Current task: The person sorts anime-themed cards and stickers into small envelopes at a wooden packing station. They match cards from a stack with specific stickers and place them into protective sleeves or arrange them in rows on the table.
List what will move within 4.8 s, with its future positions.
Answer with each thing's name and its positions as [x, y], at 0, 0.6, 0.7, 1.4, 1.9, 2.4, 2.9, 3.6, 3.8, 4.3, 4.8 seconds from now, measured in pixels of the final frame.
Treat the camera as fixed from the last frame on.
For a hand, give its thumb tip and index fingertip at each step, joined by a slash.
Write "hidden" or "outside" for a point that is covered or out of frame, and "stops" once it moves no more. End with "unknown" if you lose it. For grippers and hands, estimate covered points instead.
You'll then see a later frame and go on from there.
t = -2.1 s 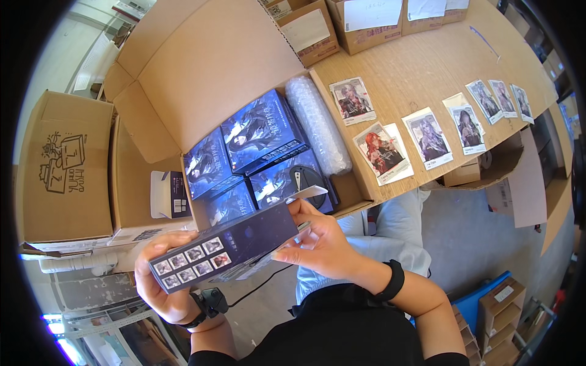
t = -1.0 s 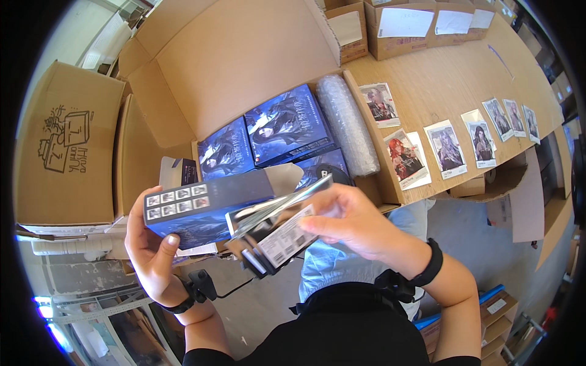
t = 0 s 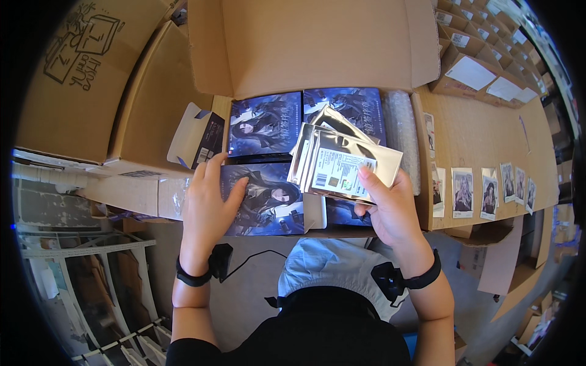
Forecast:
opened blue anime card box: [261, 199] [241, 198] [241, 198] [241, 198] [241, 198] [241, 198] [241, 198] [260, 203] [252, 203] [146, 177] [203, 204]
stack of silver foil packets: [343, 165] [317, 239] [321, 258] [306, 234] [313, 245] [361, 224] [353, 225] [419, 209] [426, 211] [447, 209] [430, 210]
left hand: [242, 180]/[226, 153] [299, 240]/[313, 186] [295, 246]/[316, 208] [290, 190]/[305, 187] [294, 182]/[307, 189] [335, 226]/[333, 211] [353, 230]/[360, 216] [252, 234]/[258, 167] [244, 236]/[244, 163] [187, 243]/[151, 172] [228, 228]/[192, 190]
right hand: [362, 168]/[358, 160] [407, 262]/[395, 246] [392, 278]/[387, 257] [364, 262]/[364, 258] [367, 255]/[373, 250] [398, 219]/[395, 226] [379, 218]/[411, 164] [449, 201]/[455, 168] [455, 202]/[458, 169] [473, 207]/[468, 176] [459, 202]/[457, 170]

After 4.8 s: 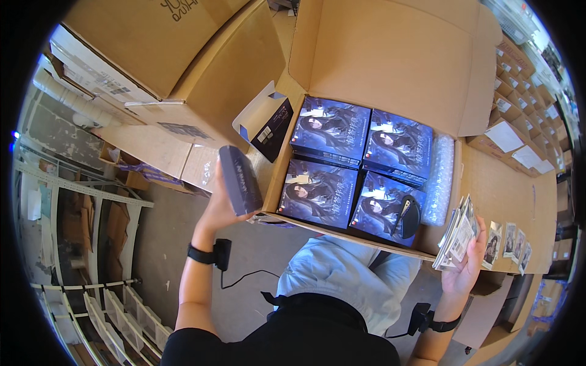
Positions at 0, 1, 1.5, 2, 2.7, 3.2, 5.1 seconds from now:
opened blue anime card box: [240, 180] [241, 164] stops
stack of silver foil packets: [457, 235] [338, 191] stops
silver foil packet with label: hidden [353, 184] [327, 237] [335, 225] [344, 228] [365, 238] [393, 274]
black letter opener: [408, 217] [408, 217] [408, 217] [409, 218] [398, 219] [391, 212] [461, 281]
left hand: [251, 212]/[228, 164] [197, 195]/[178, 182] [316, 245]/[320, 225] [327, 230]/[329, 224] [337, 235]/[339, 229] [350, 236]/[359, 221] [391, 277]/[398, 257]
right hand: [473, 238]/[475, 213] [365, 195]/[382, 184] [362, 235]/[371, 229] [406, 234]/[425, 206] [401, 231]/[416, 211] [402, 222]/[414, 208] [467, 284]/[467, 278]

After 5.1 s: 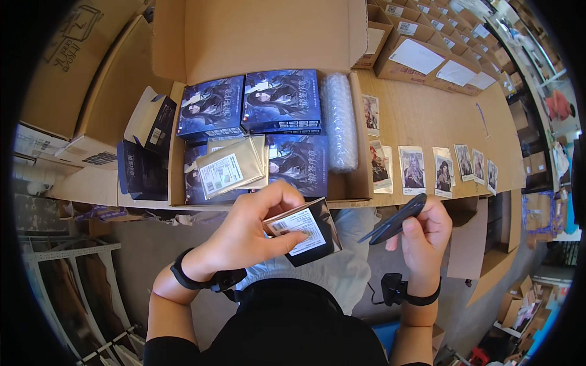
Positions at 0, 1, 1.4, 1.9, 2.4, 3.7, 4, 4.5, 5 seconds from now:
silver foil packet with label: [302, 231] [332, 205] [326, 222] [324, 223] [321, 218] [217, 170] [245, 182] [291, 210] [304, 218]
black letter opener: [397, 220] [410, 221] [413, 204] [403, 204] [373, 217] [315, 167] [299, 165] stops
left hand: [303, 236]/[300, 211] [315, 215]/[314, 212] [309, 231]/[303, 220] [306, 228]/[299, 219] [304, 213]/[296, 214] [191, 175]/[200, 160] [224, 189]/[231, 176] [275, 220]/[279, 213] [287, 222]/[290, 215]
right hand: [407, 221]/[406, 213] [413, 223]/[410, 215] [416, 209]/[415, 193] [408, 207]/[404, 192] [380, 222]/[376, 201] [325, 169]/[322, 152] [312, 160]/[313, 147] [344, 216]/[344, 189] [348, 212]/[353, 192]

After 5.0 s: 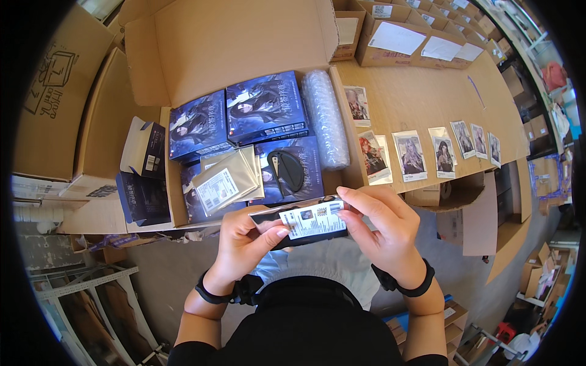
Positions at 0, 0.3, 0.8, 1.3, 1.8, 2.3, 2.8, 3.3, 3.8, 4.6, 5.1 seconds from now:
silver foil packet with label: [300, 222] [303, 230] [310, 235] [304, 230] [300, 228] [301, 226] [301, 226] [283, 217] [285, 221] [373, 214] [368, 210]
anime character card with red accents: hidden hidden hidden hidden hidden hidden hidden [350, 215] [349, 223] [397, 231] [399, 227]
right hand: [343, 211]/[344, 192] [341, 226]/[339, 207] [354, 230]/[352, 204] [351, 231]/[347, 226] unknown

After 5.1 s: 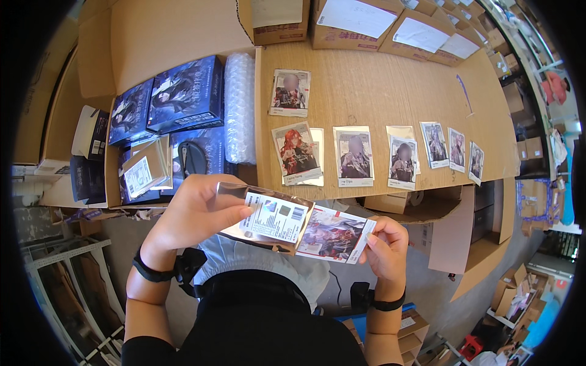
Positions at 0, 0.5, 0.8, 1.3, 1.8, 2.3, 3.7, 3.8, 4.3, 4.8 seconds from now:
silver foil packet with label: [266, 218] [271, 220] [263, 211] [251, 233] hidden hidden hidden hidden hidden hidden
anime character card with red accents: [335, 235] [339, 235] [379, 225] [306, 221] [299, 227] [290, 235] [281, 88] stops
left hand: [248, 213]/[253, 196] [255, 217]/[256, 201] [244, 195]/[251, 186] [266, 190]/[293, 210] [274, 221]/[294, 217] [269, 244]/[282, 224] [127, 209]/[133, 193] [124, 207]/[129, 191] [151, 195]/[137, 155] [145, 190]/[133, 170]
right hand: [369, 236]/[366, 235] [366, 237]/[365, 235] [405, 233]/[404, 228] [351, 230]/[349, 229] [344, 233]/[341, 231] [331, 240]/[341, 229] [315, 101]/[320, 94] [310, 96]/[318, 90] [223, 162]/[224, 150] [209, 169]/[208, 155]

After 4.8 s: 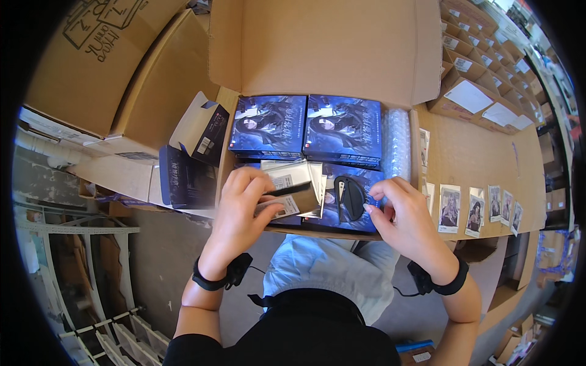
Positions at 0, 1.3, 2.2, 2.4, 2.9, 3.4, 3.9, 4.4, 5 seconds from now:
black letter opener: [350, 199] [351, 195] [343, 195] [357, 191] [359, 255] [433, 233] [431, 220] stops
silver foil packet with label: [288, 200] [290, 208] [284, 235] [285, 234] [330, 239] [354, 223] [355, 250] stops
left hand: [276, 211]/[270, 188] [272, 218]/[268, 194] [282, 223]/[279, 213] [289, 222]/[288, 209] [327, 235]/[329, 202] [337, 233]/[336, 220] [341, 255]/[351, 236] stops
right hand: [373, 208]/[378, 196] [356, 211]/[365, 183] [338, 205]/[355, 188] [348, 198]/[355, 190] [355, 265]/[358, 255] [434, 239]/[422, 228] [424, 233]/[444, 197] [424, 232]/[442, 196] [421, 234]/[439, 199]

